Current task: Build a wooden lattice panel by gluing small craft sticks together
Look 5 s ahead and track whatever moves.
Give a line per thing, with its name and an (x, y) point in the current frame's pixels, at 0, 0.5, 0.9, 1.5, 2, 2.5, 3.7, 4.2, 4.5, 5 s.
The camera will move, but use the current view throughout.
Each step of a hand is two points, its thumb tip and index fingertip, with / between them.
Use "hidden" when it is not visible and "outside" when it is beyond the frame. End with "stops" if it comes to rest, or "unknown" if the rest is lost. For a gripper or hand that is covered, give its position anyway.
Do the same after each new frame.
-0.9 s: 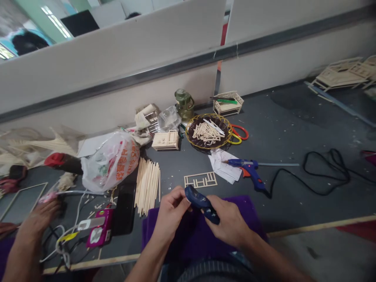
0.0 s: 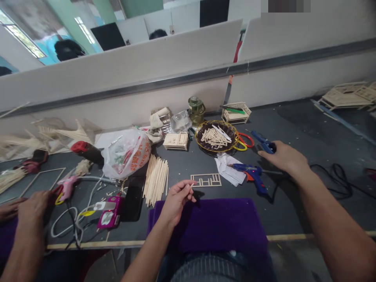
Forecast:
blue-handled cutting pliers: (266, 146) (263, 154) stops
short wooden stick piece: (192, 183) (188, 187) (183, 187) (182, 186) (181, 187) (182, 187) (181, 188) (169, 185) (170, 184) hidden
left hand: (192, 185)/(196, 183) (186, 186)/(188, 184) (182, 187)/(185, 184) (182, 188)/(184, 185) (180, 188)/(183, 185) (180, 187)/(183, 185) (180, 188)/(183, 186) (168, 186)/(170, 183) stops
right hand: (259, 150)/(270, 148) (225, 161)/(225, 163) (202, 176)/(205, 179) (200, 178)/(200, 177) (204, 172)/(205, 175) (199, 176)/(202, 180) (199, 176)/(202, 179) (178, 175)/(180, 175) (179, 175)/(180, 175) (113, 155)/(117, 155)

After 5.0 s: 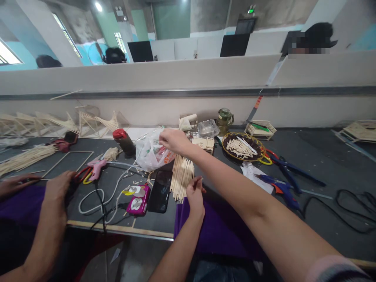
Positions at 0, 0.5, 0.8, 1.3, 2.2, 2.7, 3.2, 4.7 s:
left hand: (202, 179)/(201, 178) (201, 178)/(202, 179) (201, 179)/(203, 180) (220, 167)/(214, 166) (220, 166)/(218, 165) (214, 164)/(215, 166) (224, 167)/(219, 164) (227, 173)/(224, 168)
right hand: (162, 141)/(162, 142) (165, 143)/(162, 143) (203, 145)/(197, 140) (325, 222)/(316, 215) (265, 164)/(261, 162) (189, 141)/(180, 137) (298, 190)/(296, 189) (241, 179)/(236, 173)

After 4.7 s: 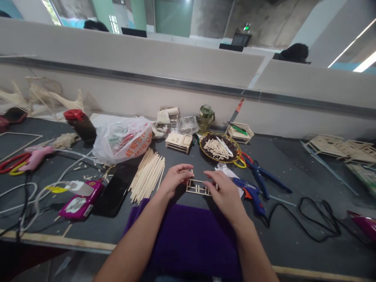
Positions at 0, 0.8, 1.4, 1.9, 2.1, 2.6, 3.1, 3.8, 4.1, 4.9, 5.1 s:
short wooden stick piece: (192, 171) hidden hidden hidden hidden (202, 177) (195, 171) hidden hidden hidden hidden
left hand: (195, 174)/(193, 168) (188, 176)/(189, 171) (189, 176)/(191, 171) (189, 176)/(191, 171) (189, 176)/(191, 170) (187, 173)/(190, 170) (195, 178)/(196, 171) (150, 145)/(155, 144) (116, 132)/(120, 131) (137, 125)/(120, 100) (171, 150)/(167, 134)
right hand: (208, 181)/(204, 175) (194, 185)/(194, 185) (196, 185)/(194, 185) (194, 183)/(195, 187) (195, 182)/(196, 186) (203, 175)/(203, 177) (200, 173)/(198, 174) (210, 172)/(208, 167) (208, 174)/(205, 169) (201, 177)/(202, 178) (198, 177)/(200, 179)

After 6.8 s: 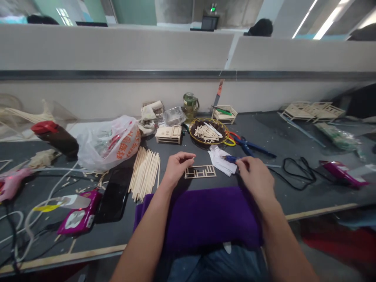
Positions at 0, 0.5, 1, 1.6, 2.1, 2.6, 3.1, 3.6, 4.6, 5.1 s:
blue hot glue gun: (238, 161) (245, 164) (253, 161) (222, 161) (221, 162) (222, 162) (222, 162) (222, 163) (219, 168) (217, 168)
short wooden stick piece: (193, 157) (192, 156) (193, 156) (191, 154) (192, 155) (192, 155) (192, 155) (192, 155) (187, 154) (185, 154)
right hand: (237, 161)/(238, 163) (246, 168)/(250, 175) (240, 169)/(237, 171) (214, 168)/(215, 168) (213, 169)/(214, 170) (213, 169)/(215, 168) (213, 169)/(215, 170) (213, 169)/(215, 169) (211, 174)/(209, 171) (211, 174)/(207, 170)

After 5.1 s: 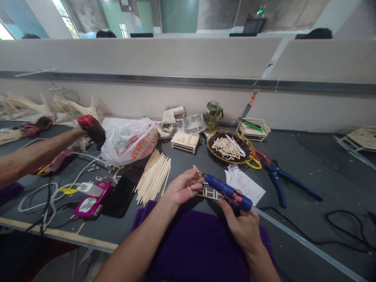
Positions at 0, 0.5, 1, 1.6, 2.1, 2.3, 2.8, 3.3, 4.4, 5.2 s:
blue hot glue gun: (231, 194) (232, 194) (234, 195) (243, 196) (270, 195) (264, 199) stops
short wooden stick piece: (196, 168) (196, 168) (196, 167) (196, 167) (200, 171) (202, 174) (203, 177) (199, 178) (202, 176) (197, 184)
left hand: (198, 168)/(196, 172) (198, 168)/(195, 172) (197, 169)/(196, 170) (197, 169)/(196, 170) (202, 173)/(201, 172) (204, 175)/(203, 174) (205, 179)/(203, 177) (200, 182)/(199, 178) (201, 184)/(203, 178) (192, 182)/(194, 183)
right hand: (221, 201)/(218, 193) (222, 200)/(220, 194) (223, 200)/(221, 194) (229, 198)/(229, 195) (267, 197)/(266, 202) (271, 202)/(273, 205) (210, 179)/(210, 181) (199, 180)/(203, 180) (203, 179)/(206, 181) (199, 185)/(202, 190)

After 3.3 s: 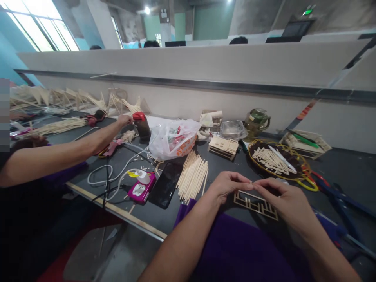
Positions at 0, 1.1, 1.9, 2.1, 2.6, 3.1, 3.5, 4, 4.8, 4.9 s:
short wooden stick piece: (253, 184) (255, 183) (240, 190) stops
left hand: (258, 189)/(250, 185) (257, 191)/(254, 185) (234, 188)/(236, 189) stops
right hand: (254, 186)/(253, 187) (257, 186)/(257, 190) (244, 192)/(247, 198) (243, 193)/(245, 198) (242, 193)/(245, 200) (242, 193)/(244, 200) (241, 193)/(245, 199) (246, 193)/(246, 197) (249, 192)/(248, 193) (248, 194)/(246, 194)

